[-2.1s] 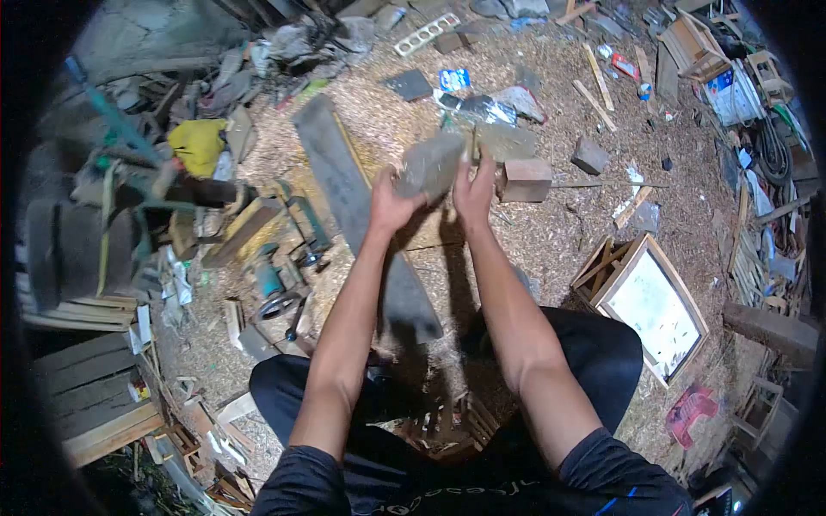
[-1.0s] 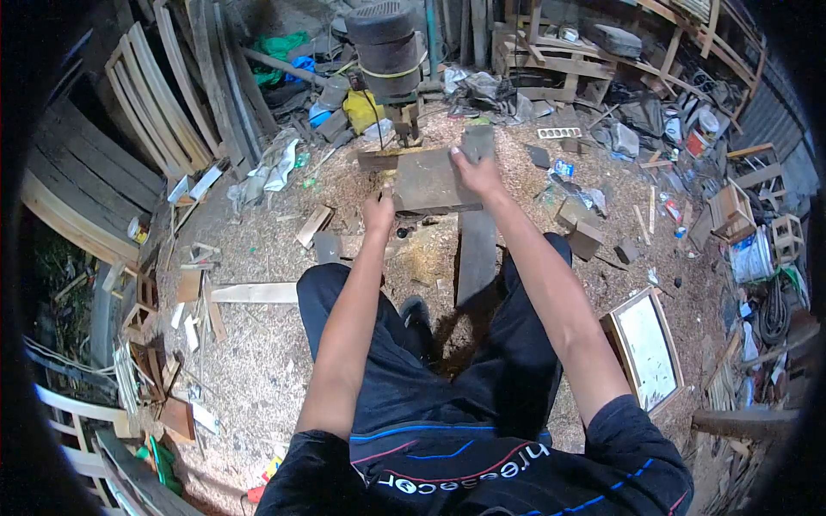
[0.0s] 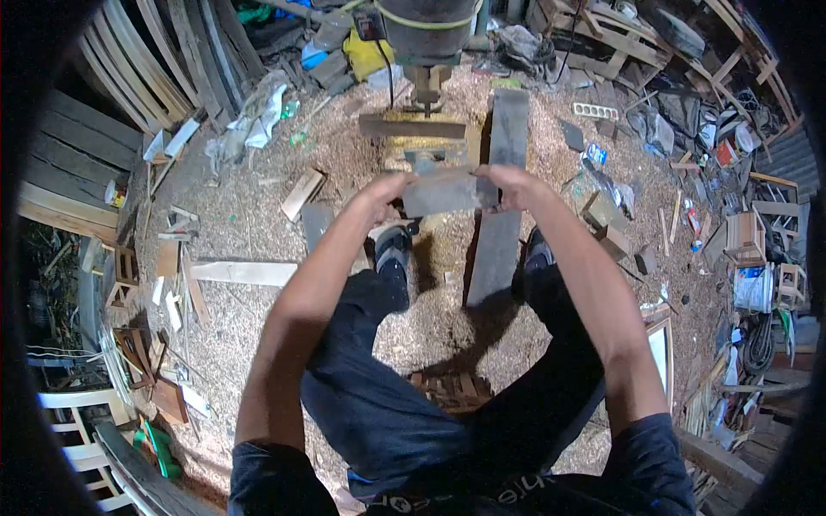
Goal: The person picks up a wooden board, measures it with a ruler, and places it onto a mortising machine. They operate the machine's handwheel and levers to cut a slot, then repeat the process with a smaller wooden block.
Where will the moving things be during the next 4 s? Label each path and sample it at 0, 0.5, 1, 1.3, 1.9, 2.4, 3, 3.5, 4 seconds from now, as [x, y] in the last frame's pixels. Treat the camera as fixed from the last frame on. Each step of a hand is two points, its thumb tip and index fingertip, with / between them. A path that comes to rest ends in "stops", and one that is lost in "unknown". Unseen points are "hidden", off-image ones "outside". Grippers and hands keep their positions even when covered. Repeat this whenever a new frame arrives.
thick rectangular wooden block: [447, 192] [431, 145] [433, 138] [431, 140] [503, 176] [495, 215] stops
left hand: [416, 179]/[417, 185] [403, 143]/[398, 142] [405, 136]/[395, 137] [402, 143]/[394, 153] [433, 194]/[421, 181] [402, 200]/[396, 206] [394, 187]/[400, 186] [403, 198]/[401, 205] [389, 189]/[403, 191]
right hand: [472, 172]/[472, 180] [454, 146]/[469, 146] [452, 137]/[461, 137] [451, 136]/[468, 141] [517, 185]/[524, 187] [502, 226]/[523, 219] [444, 176]/[442, 176] [444, 185]/[441, 184] [423, 206]/[438, 186]

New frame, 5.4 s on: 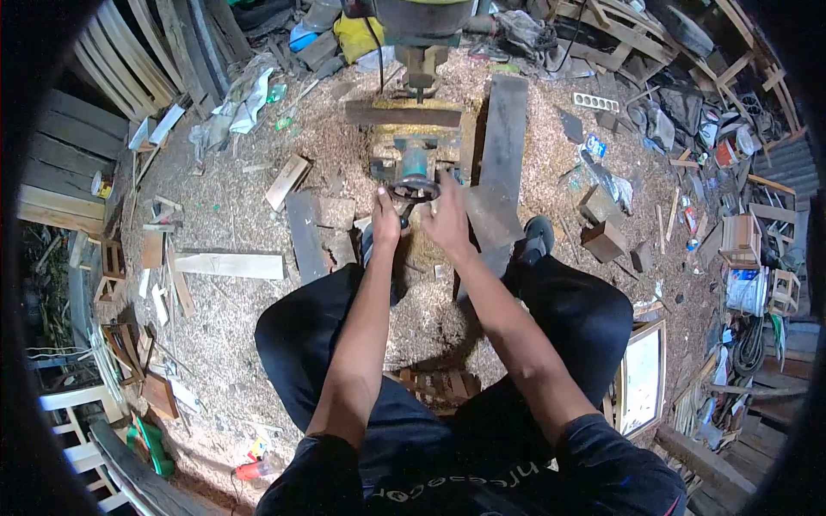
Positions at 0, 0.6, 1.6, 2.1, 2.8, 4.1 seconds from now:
narrow dark wooden strip: [403, 115] [403, 115] [403, 115] [407, 112] [419, 110] [414, 113]
left hand: [381, 188]/[385, 192] [385, 183]/[390, 180] [387, 176]/[394, 175] [367, 123]/[362, 98] [376, 110]/[371, 96] [407, 131]/[398, 123]
right hand: [427, 214]/[440, 182] [426, 234]/[440, 196] [438, 204]/[449, 169] [460, 120]/[458, 99] [463, 110]/[467, 99] [492, 216]/[516, 210]

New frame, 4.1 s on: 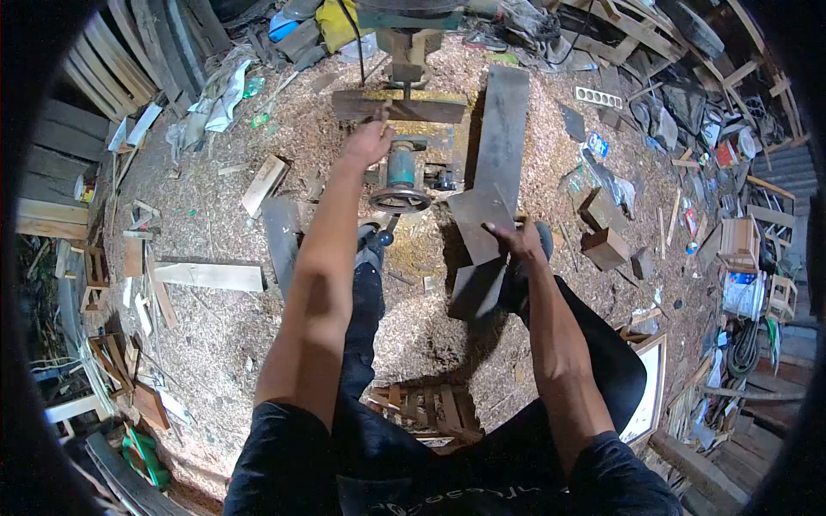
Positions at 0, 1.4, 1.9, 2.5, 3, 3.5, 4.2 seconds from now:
thick rectangular wooden block: [481, 223] [437, 115] [418, 115] [408, 112] [406, 112] [405, 107] [411, 116]
narrow dark wooden strip: [400, 110] [371, 105] [360, 104] [351, 103] stops
left hand: [391, 130]/[382, 121] [383, 126]/[367, 113] [387, 134]/[367, 113] [375, 133]/[366, 104] [373, 132]/[366, 104] [374, 125]/[369, 94] [379, 133]/[365, 112]
right hand: [489, 229]/[514, 219] [454, 136]/[460, 98] [440, 130]/[454, 91] [438, 131]/[450, 94] [439, 131]/[450, 94] [436, 126]/[450, 90] [442, 132]/[451, 98]

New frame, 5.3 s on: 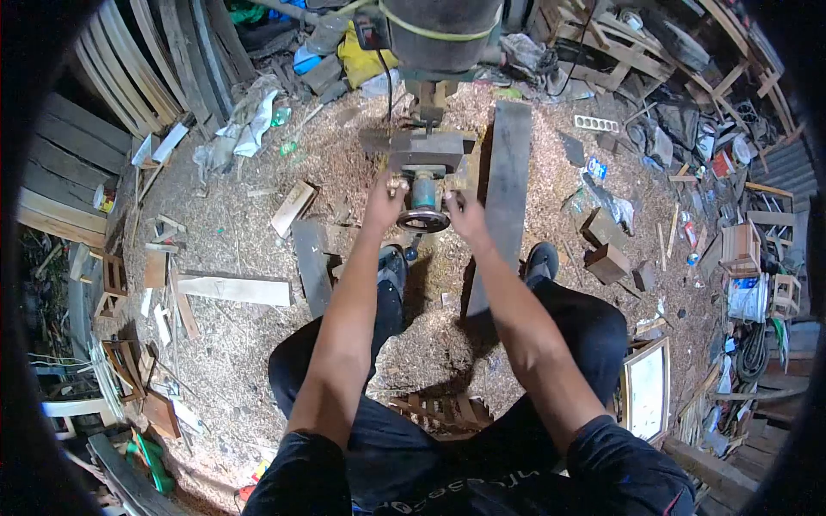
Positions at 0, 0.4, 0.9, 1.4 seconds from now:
left hand: [404, 186]/[390, 171] [421, 228]/[412, 206] [392, 240]/[383, 239] [415, 228]/[407, 217]
right hand: [449, 196]/[456, 190] [453, 210]/[444, 217] [452, 200]/[433, 200] [474, 212]/[444, 210]

